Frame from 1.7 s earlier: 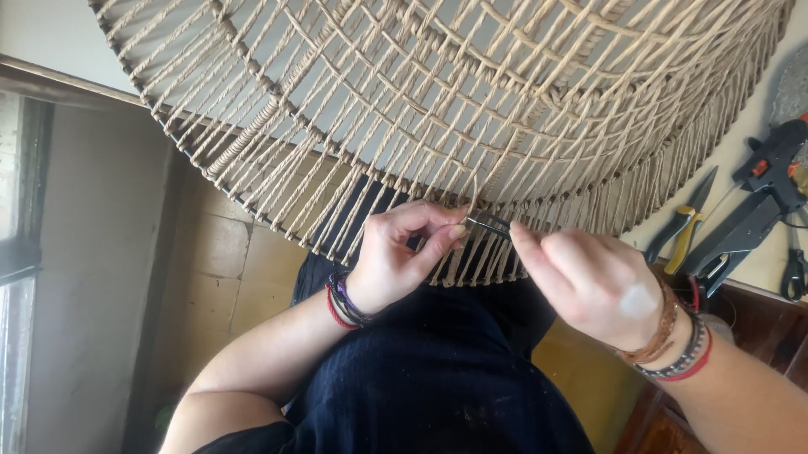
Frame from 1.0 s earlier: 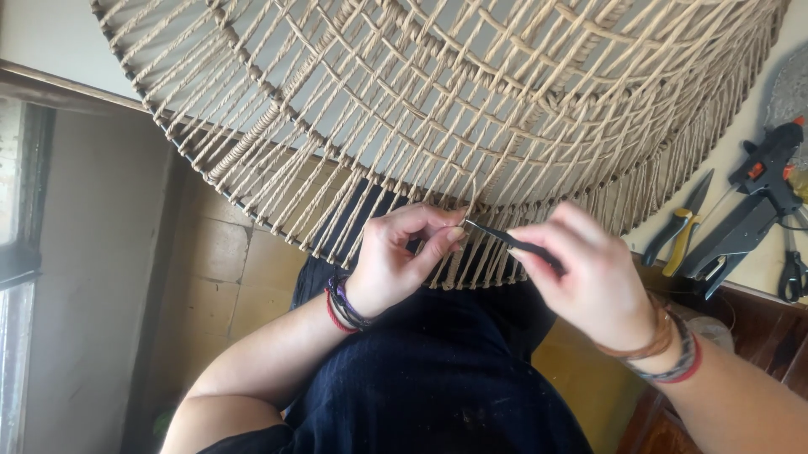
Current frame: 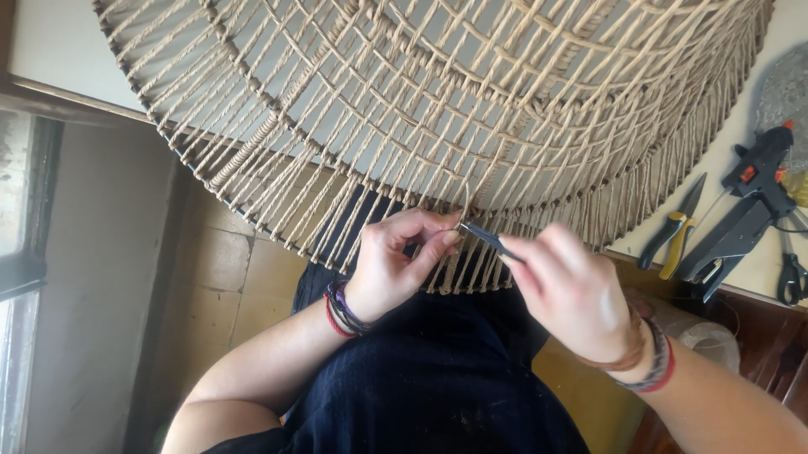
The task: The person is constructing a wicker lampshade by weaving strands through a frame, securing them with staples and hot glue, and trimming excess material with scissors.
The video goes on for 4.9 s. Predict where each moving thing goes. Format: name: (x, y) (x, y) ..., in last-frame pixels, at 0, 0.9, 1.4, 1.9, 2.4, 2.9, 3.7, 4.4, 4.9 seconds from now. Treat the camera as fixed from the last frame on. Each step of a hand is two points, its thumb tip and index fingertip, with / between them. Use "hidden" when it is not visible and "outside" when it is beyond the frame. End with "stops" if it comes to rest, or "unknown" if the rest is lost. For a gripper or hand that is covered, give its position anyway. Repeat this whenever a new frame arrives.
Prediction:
black tweezers: (496, 243) (656, 254) (707, 185) (724, 176) stops
black plier stapler: (727, 240) (727, 240) (727, 240) (735, 250) (701, 299) (535, 275) (524, 282) stops
left hand: (454, 237)/(457, 226) (528, 272)/(535, 264) (624, 302)/(632, 283) (645, 320)/(658, 308) (483, 285)/(456, 304) (452, 243)/(458, 245) (442, 230)/(448, 228) (440, 226)/(442, 229) (443, 228)/(447, 238)
right hand: (505, 262)/(509, 240) (666, 290)/(692, 252) (708, 228)/(736, 203) (709, 274)/(726, 284) (647, 344)/(648, 293) (533, 298)/(530, 261) (515, 290)/(507, 254) (510, 276)/(520, 267) (514, 294)/(517, 259)

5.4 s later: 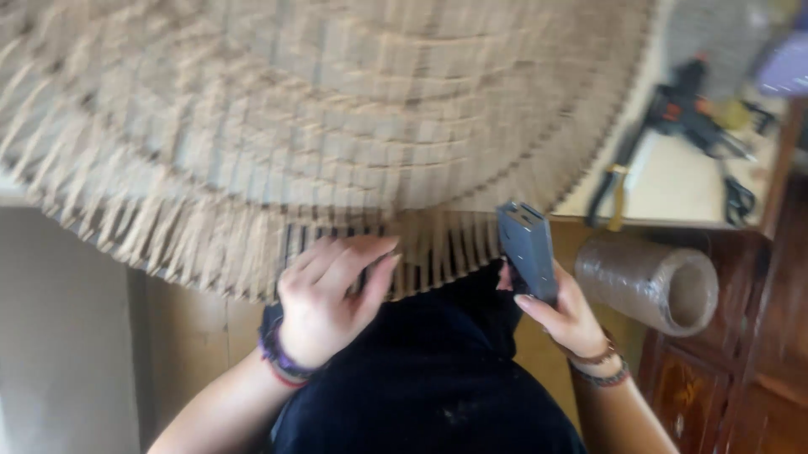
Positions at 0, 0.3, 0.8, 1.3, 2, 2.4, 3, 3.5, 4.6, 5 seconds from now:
black plier stapler: (528, 252) (621, 237) (679, 168) (679, 179) stops
yellow and black pliers: (616, 174) (616, 174) (616, 174) (619, 176) (475, 239) (477, 240) (465, 237) (473, 245) (628, 168) (628, 168)
small brown paper piece: (756, 173) (756, 173) (756, 173) (756, 173) (756, 173) (756, 173) (756, 173) (756, 173) (756, 173) (702, 192)
left hand: (392, 255)/(391, 245) (524, 284)/(531, 266) (581, 286)/(588, 265) (367, 260)/(383, 266) (400, 262)/(405, 244) (396, 260)/(403, 243) (404, 258)/(409, 251) (420, 261)/(408, 265) (692, 275)/(704, 250) (727, 250)/(737, 234)
right hand: (517, 296)/(506, 272) (619, 267)/(652, 231) (654, 190)/(707, 179) (608, 209)/(635, 203) (502, 268)/(480, 232) (509, 267)/(474, 229) (495, 246)/(474, 229) (505, 261)/(483, 229) (719, 186)/(721, 178) (774, 187)/(764, 198)

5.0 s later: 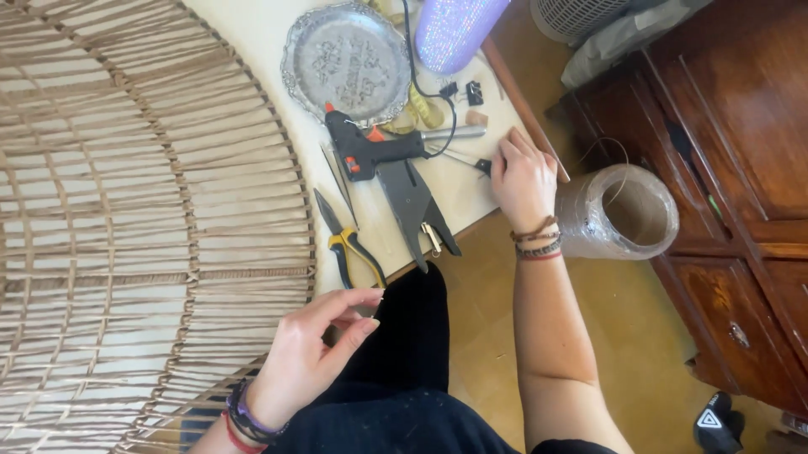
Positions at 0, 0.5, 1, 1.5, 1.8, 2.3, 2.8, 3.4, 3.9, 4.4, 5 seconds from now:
black and orange hot glue gun: (357, 149) (357, 149) (357, 149) (357, 145) (353, 138) (365, 101) (422, 285) (340, 350) (267, 327) (276, 380) (291, 398)
small brown paper piece: (448, 201) (368, 286) (321, 300) (282, 300) (257, 310) (224, 335) (176, 438) (129, 447) (95, 412) outside outside
left hand: (372, 324)/(380, 296) (354, 284)/(359, 281) (313, 294)/(324, 302) (276, 297)/(288, 312) (257, 306)/(267, 336) (212, 330)/(239, 346) (150, 437)/(191, 444) (110, 445)/(135, 432) (86, 408)/(105, 401) outside outside
right hand: (501, 155)/(502, 169) (396, 292)/(376, 280) (341, 309)/(320, 286) (402, 153)/(385, 137) (403, 140)/(385, 126) (361, 127)/(384, 129) (417, 330)/(399, 290) (302, 401)/(302, 334) (250, 363)/(239, 349) (258, 421)/(247, 375) (276, 442)/(283, 393)

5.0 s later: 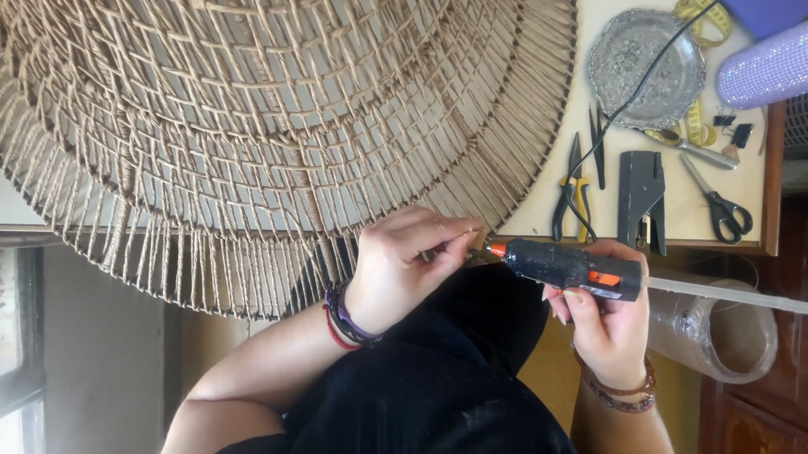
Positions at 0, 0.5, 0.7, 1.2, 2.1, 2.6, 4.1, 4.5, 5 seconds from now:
black and orange hot glue gun: (572, 269) (567, 271) (565, 272) (518, 266) (493, 275) (645, 244) (573, 275) (568, 270) (564, 270)
left hand: (474, 236)/(478, 223) (478, 239)/(477, 230) (479, 240)/(480, 228) (499, 200)/(527, 218) (562, 258)/(564, 255) (501, 265)/(505, 262) (487, 229)/(468, 244) (489, 231)/(470, 248) (486, 232)/(472, 249)
right hand: (574, 289)/(585, 260) (570, 290)/(583, 267) (568, 289)/(580, 269) (517, 280)/(506, 246) (503, 291)/(509, 292) (595, 267)/(610, 229) (581, 289)/(583, 260) (571, 284)/(580, 259) (570, 284)/(580, 261)

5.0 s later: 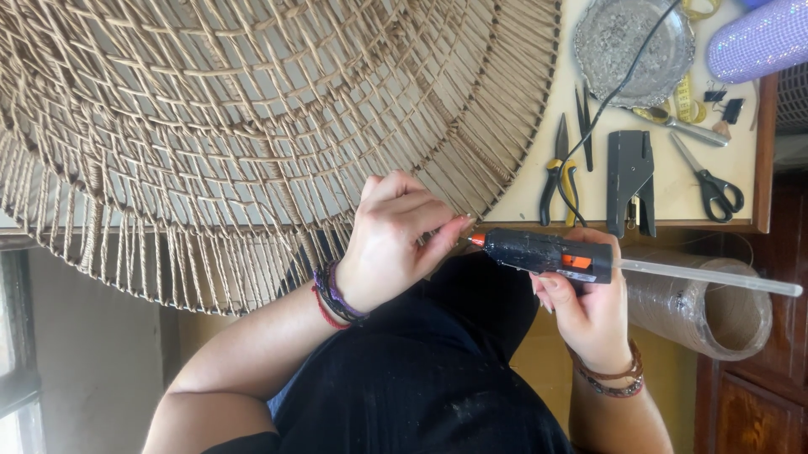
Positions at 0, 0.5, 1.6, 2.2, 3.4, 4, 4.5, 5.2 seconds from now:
black and orange hot glue gun: (547, 255) (551, 248) (605, 102) (587, 113) stops
small brown paper piece: (467, 231) (468, 233) (378, 230) (260, 258) (293, 243) stops
left hand: (461, 218)/(450, 236) (466, 222)/(454, 240) (360, 220)/(375, 240) (240, 259)/(254, 248) (273, 246)/(287, 230) (283, 244)/(300, 232) (273, 240)/(293, 231) (297, 239)/(306, 227)
right hand: (554, 269)/(564, 245) (557, 262)/(566, 240) (620, 143)/(617, 96) (301, 275)/(301, 270) (306, 268)/(304, 273) (312, 265)/(309, 270) stops

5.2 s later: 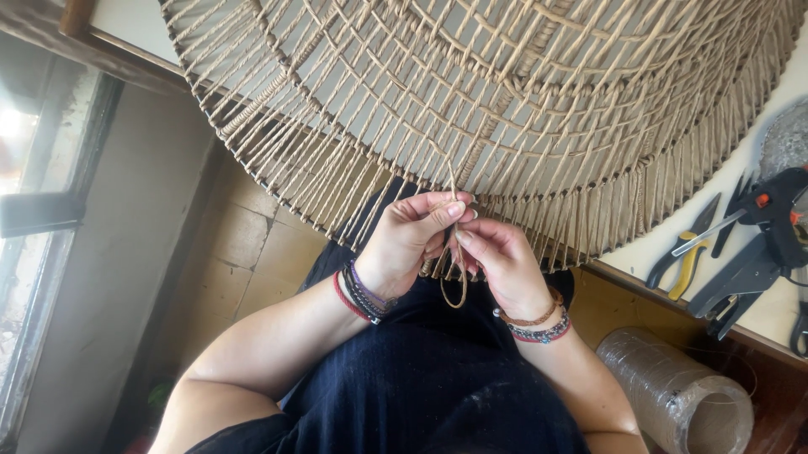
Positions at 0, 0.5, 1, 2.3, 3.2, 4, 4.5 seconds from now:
left hand: (466, 204)/(470, 195) (471, 207)/(479, 210) (437, 236)/(429, 188) (434, 216)/(395, 237) (451, 203)/(460, 216) (461, 201)/(472, 198) (432, 220)/(447, 200)
right hand: (459, 234)/(447, 234) (464, 233)/(451, 236) (471, 234)/(460, 237) stops

